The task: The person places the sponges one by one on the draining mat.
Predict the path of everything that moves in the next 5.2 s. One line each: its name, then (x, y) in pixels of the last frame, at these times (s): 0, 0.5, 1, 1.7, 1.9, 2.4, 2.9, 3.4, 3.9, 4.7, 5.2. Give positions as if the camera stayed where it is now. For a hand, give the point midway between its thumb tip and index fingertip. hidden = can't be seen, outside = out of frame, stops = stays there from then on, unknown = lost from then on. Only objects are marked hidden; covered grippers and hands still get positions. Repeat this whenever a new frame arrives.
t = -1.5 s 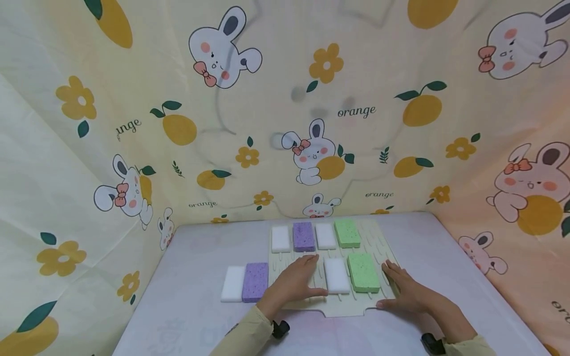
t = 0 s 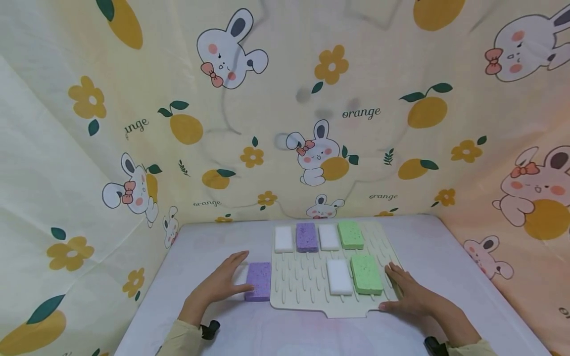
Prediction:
white rectangular sponge: (240, 277) (240, 277) (240, 277) (237, 282) (235, 281) (232, 278) (242, 270) (258, 267) (275, 269) (300, 272) (310, 275)
left hand: (257, 269) (241, 275) (240, 279) (240, 282) unknown

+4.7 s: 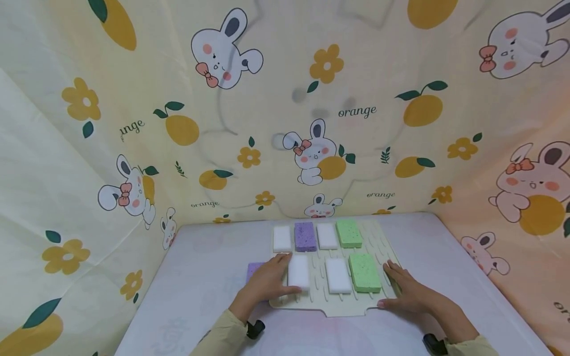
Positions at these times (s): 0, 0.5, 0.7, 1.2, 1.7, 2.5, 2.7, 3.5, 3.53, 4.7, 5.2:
white rectangular sponge: (298, 272) (309, 274) stops
purple textured sponge: (253, 271) (253, 271) (253, 271) (253, 271) (253, 271) (253, 271) (253, 271) (258, 280) (258, 280) (258, 275) (274, 272)
left hand: (302, 271) (311, 273) (313, 273) (315, 273) (306, 271) (276, 271) (271, 273) (260, 281) (260, 281) (260, 275) (273, 272)

